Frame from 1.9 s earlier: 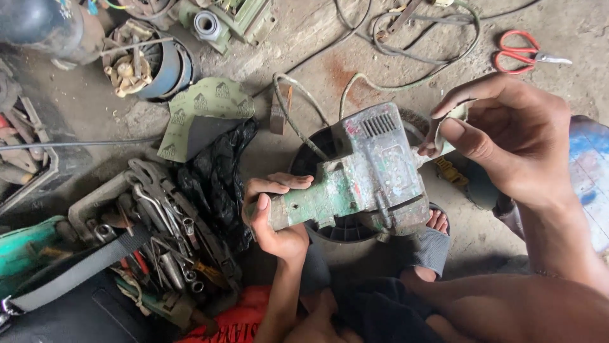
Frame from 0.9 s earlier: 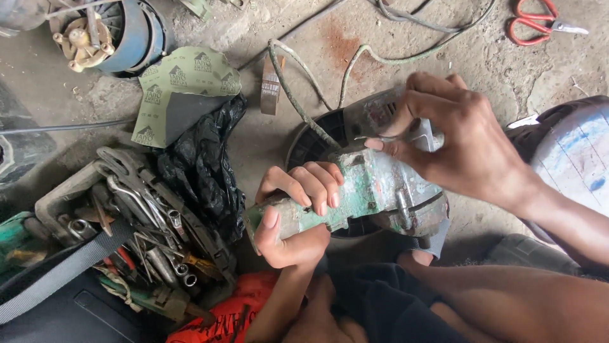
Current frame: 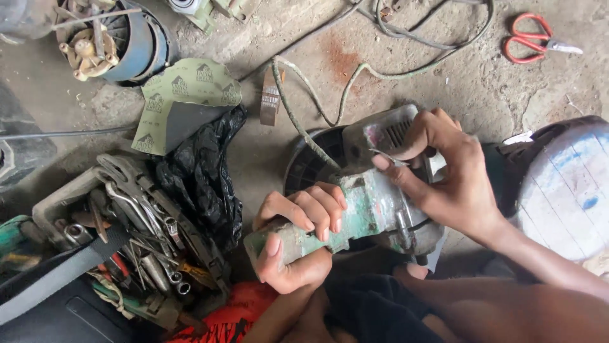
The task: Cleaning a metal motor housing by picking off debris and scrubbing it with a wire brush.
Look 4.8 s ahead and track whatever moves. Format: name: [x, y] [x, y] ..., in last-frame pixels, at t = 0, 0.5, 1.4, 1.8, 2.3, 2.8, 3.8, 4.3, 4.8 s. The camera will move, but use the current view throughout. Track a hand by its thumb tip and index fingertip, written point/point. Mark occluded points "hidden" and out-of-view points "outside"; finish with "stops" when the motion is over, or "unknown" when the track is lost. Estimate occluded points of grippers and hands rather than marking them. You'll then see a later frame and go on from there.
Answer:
green and grey metal drill housing with cord: [381, 198] [379, 198] [387, 195] [390, 197] [389, 203] [390, 210] [387, 210] [387, 193] [386, 188]
small folded piece of sandpaper: [385, 156] [347, 108] [392, 149] [384, 133] [387, 152] [385, 133] [373, 103] [440, 98] [401, 132]
left hand: [282, 241]/[302, 227] [278, 239]/[300, 226] [286, 244]/[308, 231] [290, 248]/[310, 232] [275, 238]/[301, 228] [278, 237]/[302, 228] [271, 230]/[299, 225] [283, 222]/[306, 214] [283, 216]/[306, 207]
right hand: [382, 166]/[412, 168] [339, 115]/[362, 115] [388, 160]/[414, 163] [379, 144]/[407, 153] [384, 163]/[411, 167] [377, 140]/[406, 149] [373, 105]/[388, 107] [444, 105]/[455, 95] [399, 145]/[406, 127]

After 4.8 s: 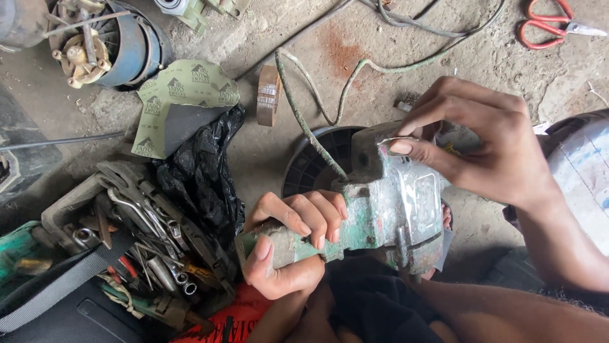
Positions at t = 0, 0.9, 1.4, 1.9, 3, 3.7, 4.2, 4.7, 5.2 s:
green and grey metal drill housing with cord: [383, 208] [369, 212] [369, 213] [369, 214] [370, 217] stops
small folded piece of sandpaper: [398, 140] [368, 132] [361, 131] [361, 128] [395, 112] [369, 135] [363, 132] [364, 126] [367, 138]
left hand: [272, 244]/[297, 231] [265, 238]/[290, 232] stops
right hand: [396, 155]/[403, 135] [364, 139]/[386, 135] [359, 140]/[385, 138] [358, 136]/[386, 133] [397, 129]/[403, 114] [368, 149]/[383, 142] [366, 145]/[385, 146] [364, 141]/[382, 143] [368, 156]/[382, 151]

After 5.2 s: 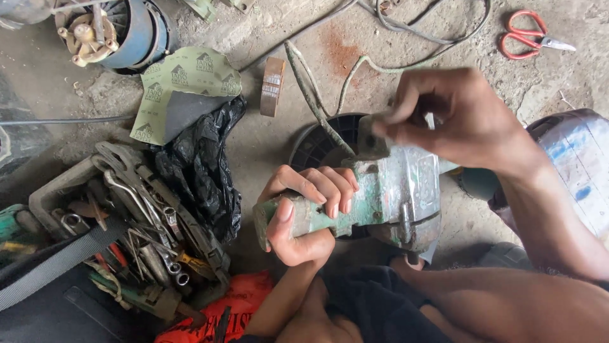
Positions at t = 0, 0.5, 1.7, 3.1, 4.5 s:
small folded piece of sandpaper: [383, 120] [380, 139] [418, 115] [391, 134] [380, 114]
right hand: [382, 137]/[396, 132] [385, 153]/[392, 145] [421, 132]/[421, 111] [389, 150]/[406, 144] [374, 123]/[399, 126]

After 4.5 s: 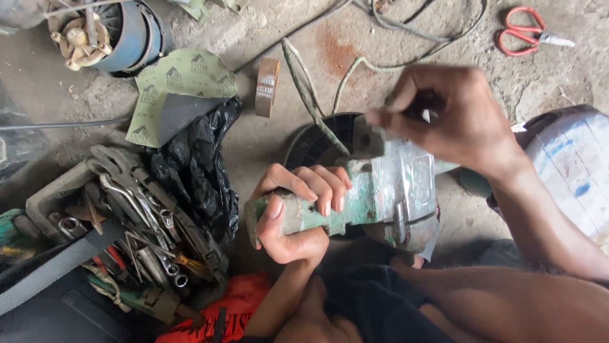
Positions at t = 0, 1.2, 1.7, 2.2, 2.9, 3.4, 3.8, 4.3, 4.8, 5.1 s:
green and grey metal drill housing with cord: [383, 187] [390, 188] [389, 186] [388, 188] [392, 188] [388, 190] [392, 174] [395, 168] [390, 177] [391, 176]
small folded piece of sandpaper: [379, 111] [384, 116] [372, 109] [374, 119] [387, 146] [397, 137] [470, 75] [467, 149] [452, 156] [479, 146]
left hand: [279, 201]/[302, 199] [282, 204]/[307, 204] [279, 201]/[303, 200] [280, 205]/[304, 202] [286, 200]/[310, 200] [284, 203]/[307, 201] [286, 202]/[309, 197] [291, 198]/[313, 192] [286, 199]/[309, 194] [282, 197]/[305, 192]
right hand: [373, 121]/[398, 123] [378, 127]/[400, 125] [374, 118]/[399, 114] [372, 129]/[393, 127] [389, 153]/[411, 154] [398, 153]/[415, 149] [472, 77]/[481, 56] [432, 170]/[435, 167] [421, 176]/[430, 167] [473, 153]/[476, 151]

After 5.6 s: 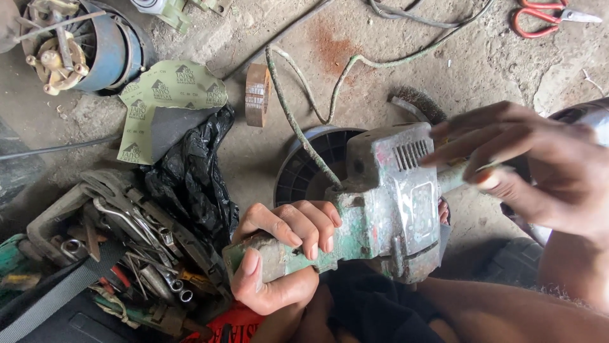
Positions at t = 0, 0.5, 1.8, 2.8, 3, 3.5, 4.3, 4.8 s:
green and grey metal drill housing with cord: [381, 214] [380, 231] [375, 226] [374, 220] [372, 222] [372, 218] [366, 212] [365, 210]
small folded piece of sandpaper: [483, 174] [421, 244] [432, 277] [432, 272] [434, 273] [439, 274] [446, 277] hidden
left hand: [258, 254]/[287, 243] [250, 259]/[283, 250] [226, 254]/[265, 246] [223, 247]/[264, 242] [222, 244]/[263, 240] [219, 240]/[260, 238] [215, 229]/[254, 227] [217, 223]/[256, 224]
right hand: [473, 187]/[480, 180] [425, 254]/[431, 237] [440, 301]/[448, 263] [433, 292]/[441, 263] [428, 228]/[414, 210] [458, 308]/[448, 292] [452, 290]/[456, 276] [457, 273]/[465, 263]

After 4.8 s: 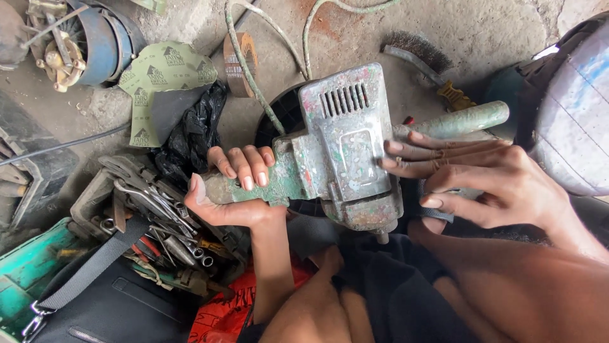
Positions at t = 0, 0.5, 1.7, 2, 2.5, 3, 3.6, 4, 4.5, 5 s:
green and grey metal drill housing with cord: [335, 160] [333, 160] [333, 159] [335, 160] [343, 156] [337, 155] [309, 169] [312, 168] [312, 159] [305, 167]
small folded piece of sandpaper: hidden hidden [447, 162] [423, 105] [538, 151] [450, 51] [407, 85] [373, 103] [356, 116] [349, 163]
left hand: [192, 180]/[226, 179] [191, 180]/[225, 181] [189, 181]/[224, 181] [173, 194]/[221, 173] [185, 253]/[196, 201] [288, 151]/[256, 164] [280, 181]/[243, 195] [282, 147]/[234, 171] [327, 149]/[246, 128] [320, 161]/[247, 142]
right hand: [427, 214]/[438, 204] [440, 221]/[443, 217] [448, 175]/[449, 175] [421, 110]/[413, 90] [534, 135]/[531, 135] [449, 45]/[471, 33] [398, 84]/[414, 71] [383, 112]/[381, 91] [361, 113]/[371, 95] [368, 159]/[373, 152]

